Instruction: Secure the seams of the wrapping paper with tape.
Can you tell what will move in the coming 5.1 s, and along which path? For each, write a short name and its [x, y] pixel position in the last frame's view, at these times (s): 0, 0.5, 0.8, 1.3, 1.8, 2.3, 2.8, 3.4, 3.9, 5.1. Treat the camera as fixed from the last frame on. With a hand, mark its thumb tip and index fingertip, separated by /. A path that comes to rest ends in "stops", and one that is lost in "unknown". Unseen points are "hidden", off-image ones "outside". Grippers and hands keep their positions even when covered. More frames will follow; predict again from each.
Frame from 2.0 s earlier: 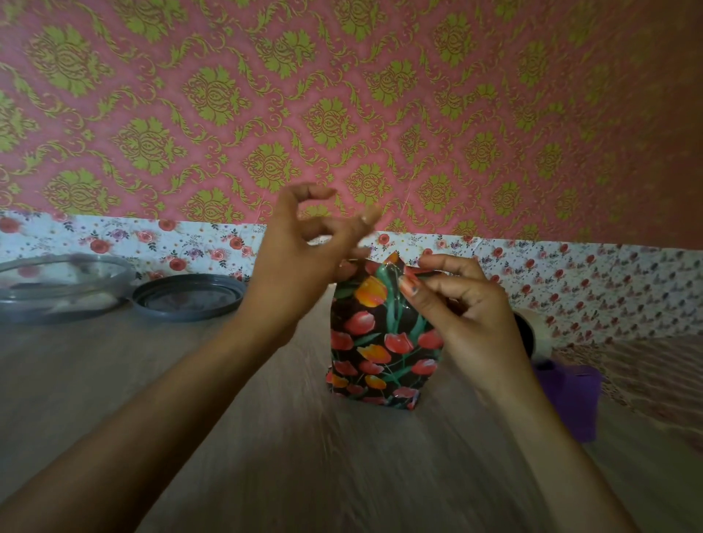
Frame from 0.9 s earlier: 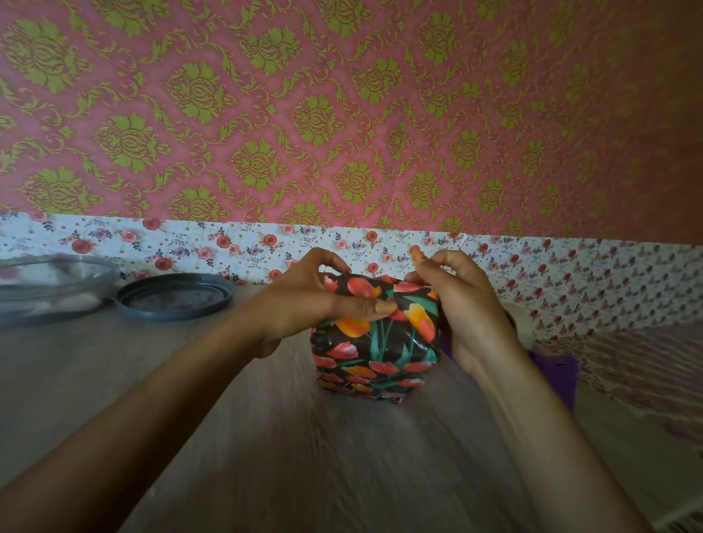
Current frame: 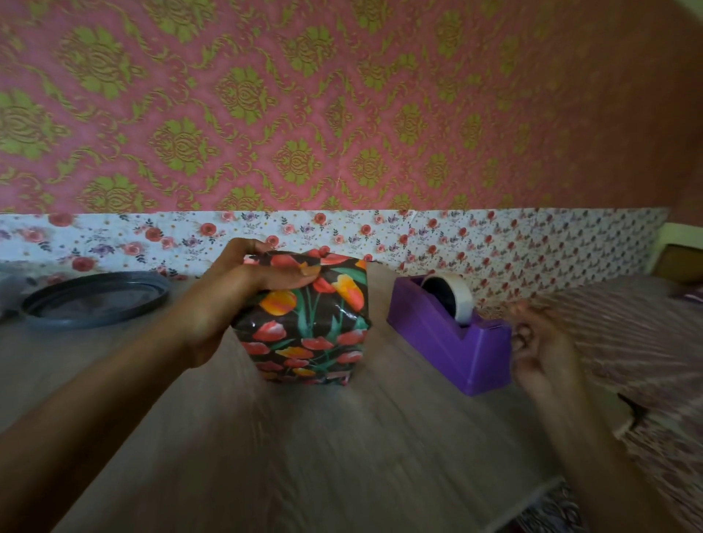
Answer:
piece of clear tape: hidden [503, 339] [495, 340] [321, 245] [306, 266] hidden hidden hidden hidden hidden
left hand: [323, 294]/[292, 253] [318, 285]/[295, 260] [325, 300]/[292, 253] [317, 277]/[293, 253] [320, 242]/[297, 249] [309, 280]/[286, 252] [262, 204]/[243, 163] [310, 265]/[311, 292] [324, 262]/[324, 226] [315, 317]/[315, 290]
right hand: [505, 309]/[521, 309] [493, 348]/[492, 346] [486, 348]/[487, 351] [321, 246]/[315, 244] [294, 264]/[298, 251] [352, 270]/[359, 243] [301, 383]/[319, 268] [306, 377]/[319, 279] [312, 361]/[321, 272] [316, 352]/[333, 244]

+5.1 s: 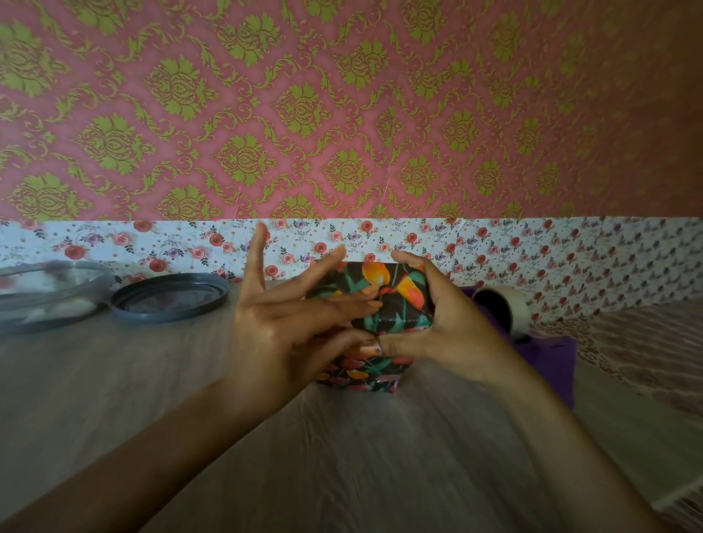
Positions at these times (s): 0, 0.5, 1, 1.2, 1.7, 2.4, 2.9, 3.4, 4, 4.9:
box wrapped in tulip-print paper: [371, 321] [368, 326] [369, 328] [372, 328] [371, 332] [372, 337] [360, 344] [365, 338] [352, 331] [287, 270]
piece of clear tape: hidden hidden hidden [561, 339] [562, 356] [434, 285] [349, 307] [368, 317] hidden hidden
left hand: [371, 324]/[372, 298] [370, 335]/[363, 296] [371, 337]/[366, 301] [371, 338]/[366, 309] [370, 348]/[370, 337] [371, 352]/[366, 327] [371, 354]/[299, 275] [367, 359]/[352, 304] [370, 354]/[322, 254] [313, 323]/[296, 291]
right hand: [369, 359]/[387, 253] [530, 311]/[536, 321] [550, 325]/[565, 317] [567, 354]/[593, 351] [553, 363]/[556, 368] [439, 280]/[428, 280] [346, 303]/[346, 301] [380, 319]/[399, 274] [337, 383]/[320, 238] [330, 348]/[380, 266]

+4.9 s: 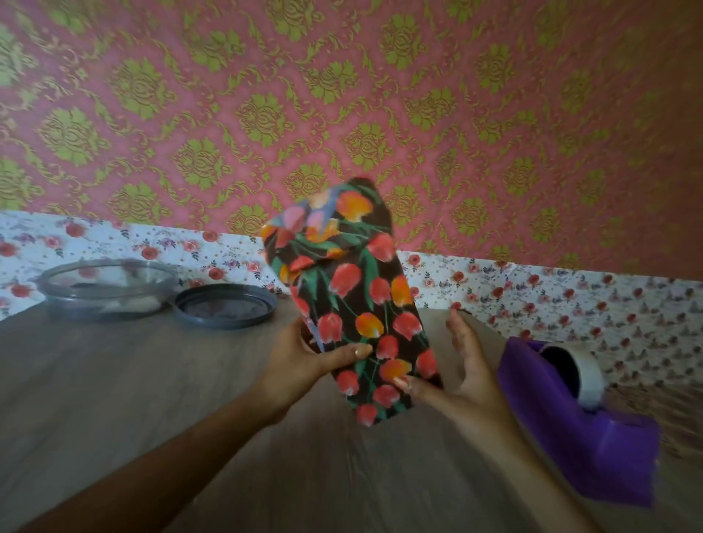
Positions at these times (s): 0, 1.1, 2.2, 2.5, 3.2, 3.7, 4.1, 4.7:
box wrapped in tulip-print paper: [351, 299] [402, 327] [446, 323] [442, 322] [446, 333] [430, 324] [418, 326] [413, 327]
left hand: [375, 355]/[356, 320] [373, 278]/[383, 265] unknown
right hand: [389, 384]/[441, 306] [400, 378]/[431, 319] [431, 377]/[464, 329] [426, 382]/[454, 331] [425, 386]/[447, 329] [411, 369]/[446, 316] [418, 374]/[453, 315] [403, 377]/[437, 321]

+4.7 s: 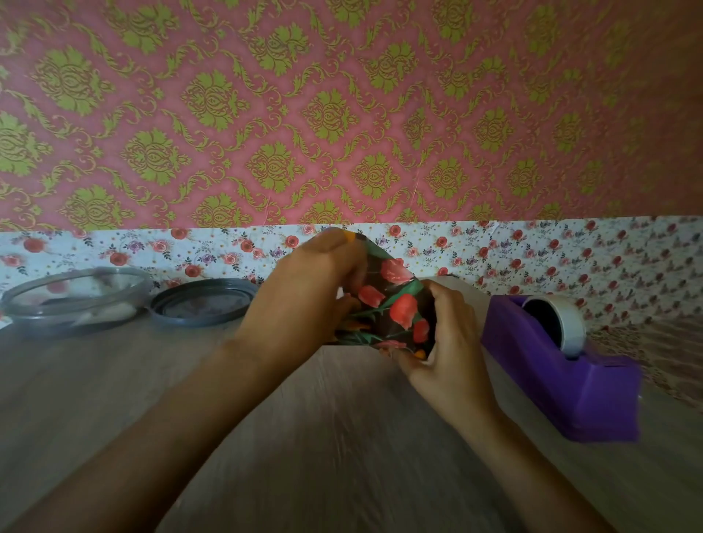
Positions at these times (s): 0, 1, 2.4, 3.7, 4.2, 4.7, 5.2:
box wrapped in tulip-print paper: [384, 299] [370, 319] [382, 322] [368, 329] [364, 307] [371, 309] [362, 307]
left hand: [352, 308]/[358, 280] [362, 312]/[390, 219] [372, 329]/[396, 227] [366, 320]/[407, 209] [349, 157]/[320, 114] [338, 257]/[321, 228] [277, 130]/[285, 140]
right hand: [382, 350]/[411, 289] [366, 363]/[387, 282] [599, 379]/[607, 382] [386, 291]/[401, 211] [383, 357]/[393, 285] [381, 365]/[388, 293] [389, 367]/[392, 293]

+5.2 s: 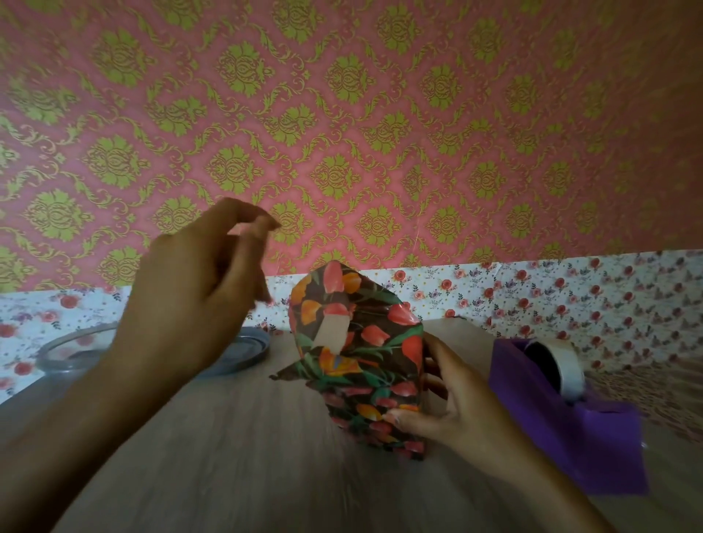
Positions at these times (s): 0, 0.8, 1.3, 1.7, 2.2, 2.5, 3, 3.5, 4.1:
box wrapped in tulip-print paper: [362, 358] [399, 374] [378, 372] [379, 374] [384, 366] [390, 371] [393, 386] [392, 385] [395, 392]
left hand: [283, 224]/[290, 225] [381, 362]/[402, 301] [384, 270]/[384, 291] [400, 278]/[382, 294] [335, 343]/[357, 313] [379, 385]/[390, 311] [392, 413]/[383, 320] [390, 417]/[399, 333] [396, 417]/[404, 335]
right hand: [389, 416]/[389, 344] [397, 413]/[395, 344] [401, 421]/[396, 344] [400, 418]/[397, 341] [401, 417]/[397, 345] [403, 414]/[399, 341] [404, 425]/[398, 349] [569, 339]/[575, 329] [613, 395]/[641, 395]

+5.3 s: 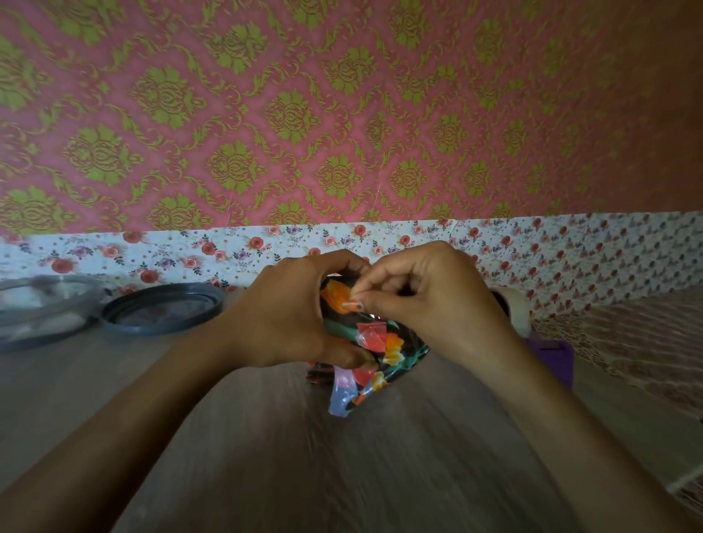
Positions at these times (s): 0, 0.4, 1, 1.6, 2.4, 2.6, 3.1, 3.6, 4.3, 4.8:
box wrapped in tulip-print paper: [371, 343] [374, 336] [353, 315] [343, 310] [354, 314] [350, 313] [351, 316] [348, 315] [351, 316] [370, 327]
piece of clear tape: [354, 301] [383, 295] hidden hidden hidden hidden hidden hidden hidden hidden
left hand: [377, 366]/[383, 285] [375, 366]/[381, 282] [301, 247]/[319, 199] [320, 235]/[331, 259] [357, 200]/[325, 249] [339, 189]/[329, 242] [362, 235]/[355, 208] [371, 227]/[359, 200] [310, 165]/[366, 226] [343, 309]/[339, 224]
right hand: [342, 299]/[344, 290] [402, 284]/[430, 261] [374, 327]/[372, 264] [366, 316]/[362, 260] [367, 286]/[390, 209] [354, 246]/[360, 260] [360, 237]/[347, 240] [359, 247]/[345, 245] [348, 232]/[355, 224] [370, 257]/[374, 256]

